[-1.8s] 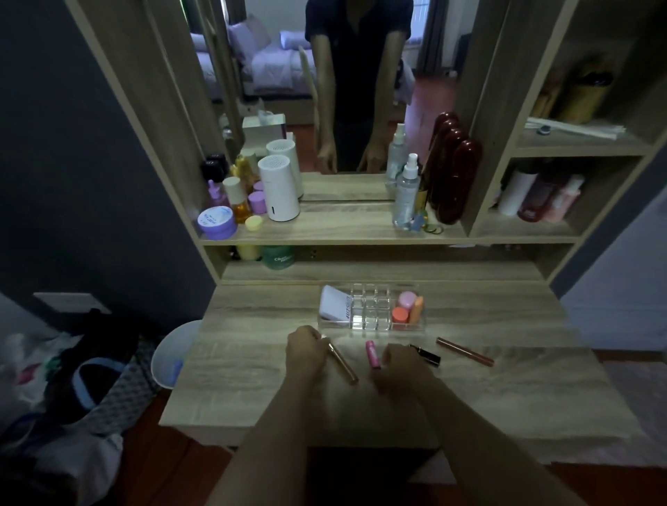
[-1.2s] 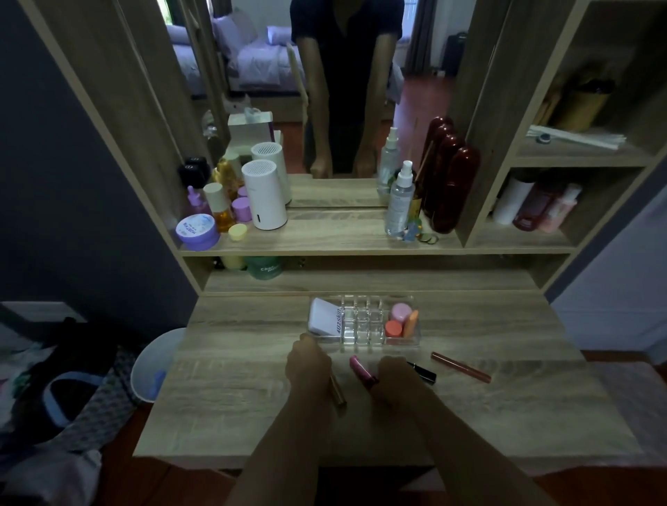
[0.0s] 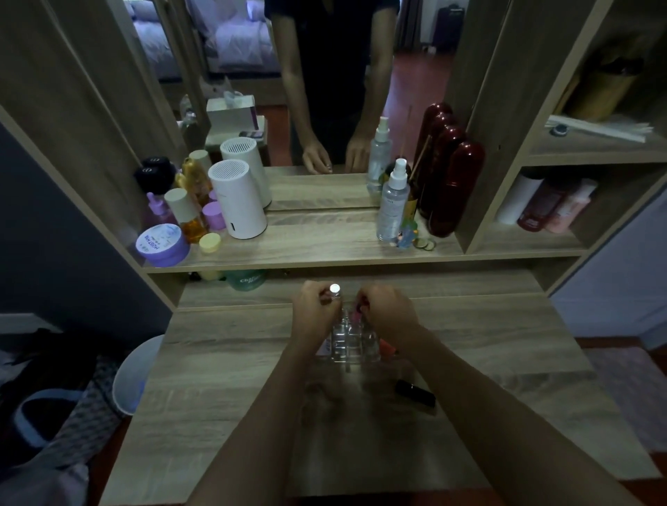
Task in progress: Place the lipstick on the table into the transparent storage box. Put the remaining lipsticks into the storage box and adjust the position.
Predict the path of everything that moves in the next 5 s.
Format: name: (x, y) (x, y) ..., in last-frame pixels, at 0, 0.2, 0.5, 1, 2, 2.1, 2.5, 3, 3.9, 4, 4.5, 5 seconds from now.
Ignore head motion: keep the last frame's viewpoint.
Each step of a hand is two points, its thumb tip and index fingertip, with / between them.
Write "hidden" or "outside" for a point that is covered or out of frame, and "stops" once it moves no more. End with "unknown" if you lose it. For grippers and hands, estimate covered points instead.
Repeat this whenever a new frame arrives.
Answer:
slim copper-brown lipstick: (459, 385) (459, 385) (459, 385) (459, 385) (447, 376) (451, 374) (425, 308) (379, 308) (365, 309) (366, 310) (373, 307) (373, 307)
rounded black lipstick: (290, 399) (290, 399) (290, 399) (290, 399) (290, 399) (290, 399) (290, 399) (284, 387) (315, 313) (321, 313) (334, 317) (337, 322)
left hand: (335, 299)/(335, 293) (340, 303)/(340, 297) (339, 306)/(338, 292) (333, 306)/(316, 280) (293, 337)/(272, 310) (288, 343)/(267, 318) (283, 368)/(268, 357) (292, 386)/(272, 370) (318, 318)/(309, 302) (323, 319)/(317, 304) (336, 325)/(334, 314) (339, 331)/(339, 319)
right hand: (360, 304)/(360, 301) (358, 305)/(357, 301) (356, 311)/(356, 305) (463, 370)/(461, 363) (455, 390)/(436, 361) (459, 389)/(441, 359) (422, 317)/(410, 288) (389, 313)/(381, 306) (372, 310)/(360, 297) (377, 309)/(364, 295) (396, 326)/(399, 323) (422, 395)/(409, 368)

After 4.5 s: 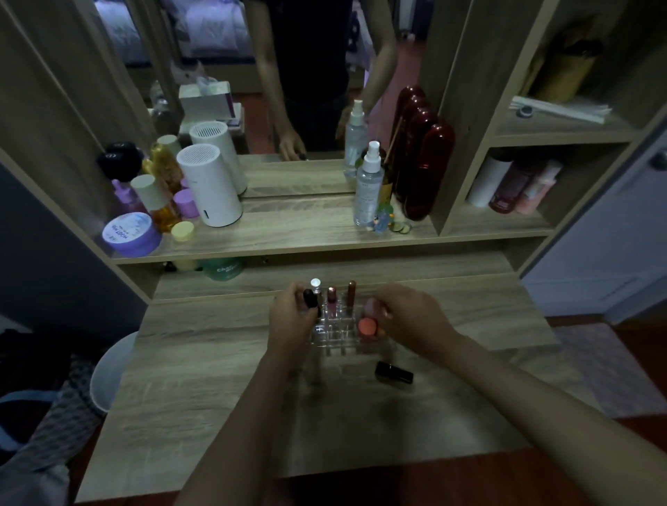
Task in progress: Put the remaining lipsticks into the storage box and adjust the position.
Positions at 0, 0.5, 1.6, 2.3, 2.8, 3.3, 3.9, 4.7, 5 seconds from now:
square black lipstick: (394, 372) (391, 371) (332, 304) (334, 312) stops
left hand: (315, 310)/(312, 299) (317, 316)/(318, 305) (315, 320)/(318, 314) (314, 319)/(318, 313) (316, 317)/(317, 308) (311, 298)/(305, 300) (337, 289)/(335, 281) (333, 285)/(331, 279) (329, 289)/(324, 269)
right hand: (372, 308)/(375, 305) (400, 374)/(388, 349) (337, 304)/(331, 296) (336, 311)/(330, 305) (335, 313)/(328, 306) (348, 286)/(346, 287) (350, 278)/(343, 270) (352, 278)/(345, 278) (351, 276)/(347, 278)

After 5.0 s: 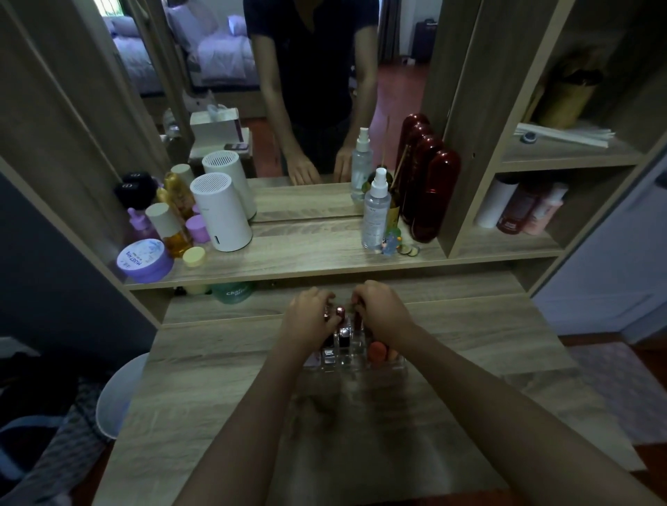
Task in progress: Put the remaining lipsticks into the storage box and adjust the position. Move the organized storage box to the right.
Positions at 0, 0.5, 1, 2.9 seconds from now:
transparent storage box: (346, 346) (346, 346) (344, 346) (469, 331)
left hand: (338, 313)/(333, 292) (266, 320)/(269, 308) (279, 374)/(286, 375) (420, 352)/(422, 346)
right hand: (360, 300)/(356, 302) (394, 297)/(390, 292) (414, 370)/(410, 364) (539, 339)/(535, 344)

